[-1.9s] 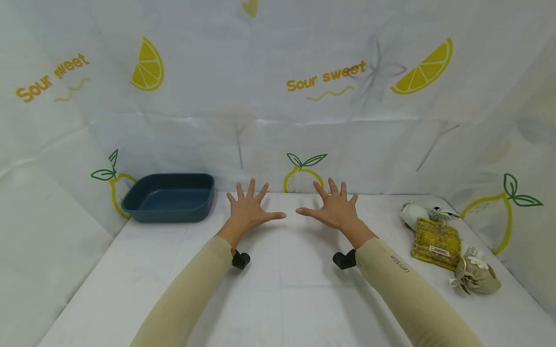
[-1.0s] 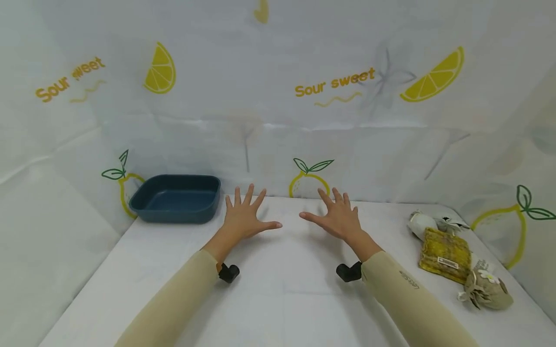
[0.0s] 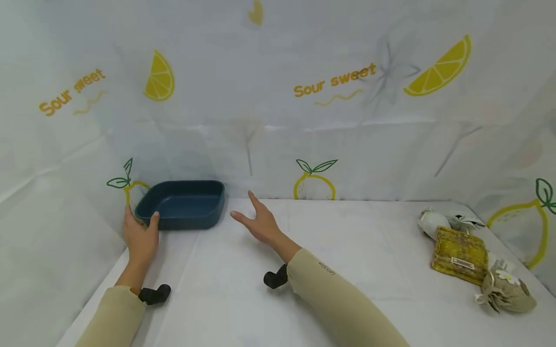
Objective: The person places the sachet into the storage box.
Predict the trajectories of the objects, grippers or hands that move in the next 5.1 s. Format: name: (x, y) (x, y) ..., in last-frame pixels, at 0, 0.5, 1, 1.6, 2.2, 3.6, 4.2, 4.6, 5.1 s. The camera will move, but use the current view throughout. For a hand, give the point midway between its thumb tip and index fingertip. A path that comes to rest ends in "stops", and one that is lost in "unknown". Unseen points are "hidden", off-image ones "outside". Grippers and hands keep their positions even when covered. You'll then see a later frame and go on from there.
dark blue storage box: (181, 205) (181, 205) (193, 208) (226, 209) (262, 210) (309, 212) stops
yellow patterned sachet: (460, 255) (460, 255) (460, 255) (460, 255) (460, 255) (460, 255) (460, 255) (460, 255) (450, 250)
left hand: (146, 208) (146, 211) (162, 213) (198, 211) (238, 212) (285, 210) (285, 210) unknown
right hand: (247, 202) (222, 205) (230, 208) (266, 207) (306, 210) (359, 214) (401, 220) (441, 229) (454, 234)

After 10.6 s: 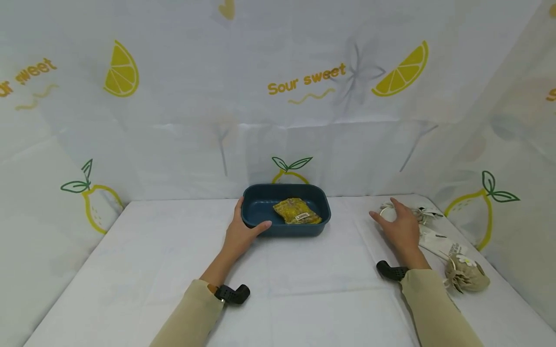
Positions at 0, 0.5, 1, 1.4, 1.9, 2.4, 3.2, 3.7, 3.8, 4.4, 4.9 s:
white drawstring sachet: (389, 213) (389, 214) (370, 193) (335, 187) (303, 194) (300, 201) (307, 205) stops
small pale gray drawstring sachet: (427, 215) (427, 215) (427, 215) (427, 215) (427, 215) (427, 215) (427, 215) (418, 212) (417, 211) (410, 209) (398, 192)
right hand: (392, 206) (392, 209) (370, 191) (335, 183) (305, 191) (299, 200) (370, 184) (414, 191) (416, 194) (413, 209) (398, 193)

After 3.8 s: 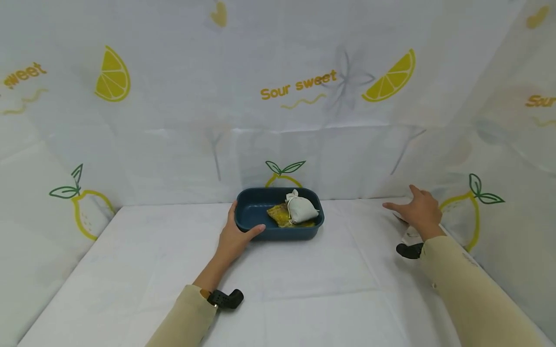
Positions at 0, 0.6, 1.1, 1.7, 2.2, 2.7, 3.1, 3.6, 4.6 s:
small pale gray drawstring sachet: (406, 213) (401, 211) (389, 194) (336, 188) (295, 199) (274, 211) stops
right hand: (406, 196) (404, 211) (389, 195) (337, 188) (296, 199) (275, 213) (272, 216) (290, 205) (440, 243)

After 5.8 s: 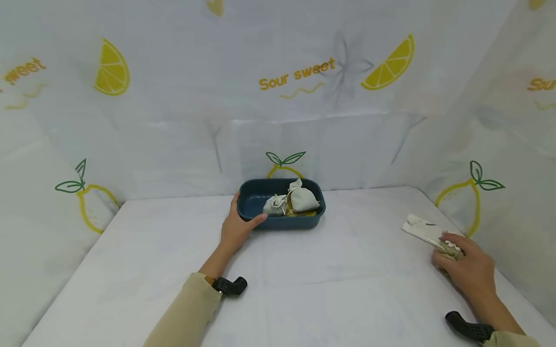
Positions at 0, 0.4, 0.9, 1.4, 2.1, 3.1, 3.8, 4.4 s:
beige sachet with flower: (452, 252) (454, 248) (380, 204) (299, 174) (269, 189) (264, 190) stops
right hand: (449, 246) (452, 237) (383, 196) (304, 172) (271, 189) (330, 174) (419, 192) (431, 214)

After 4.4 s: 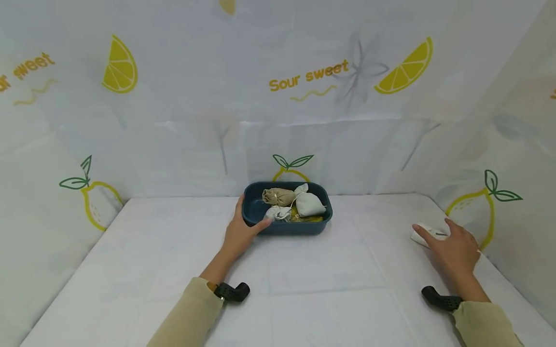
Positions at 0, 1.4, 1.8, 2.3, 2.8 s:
flat white sachet: (432, 237) (393, 197) (336, 172) (286, 186) (274, 199)
right hand: (443, 224) (402, 193) (347, 169) (295, 183) (282, 197)

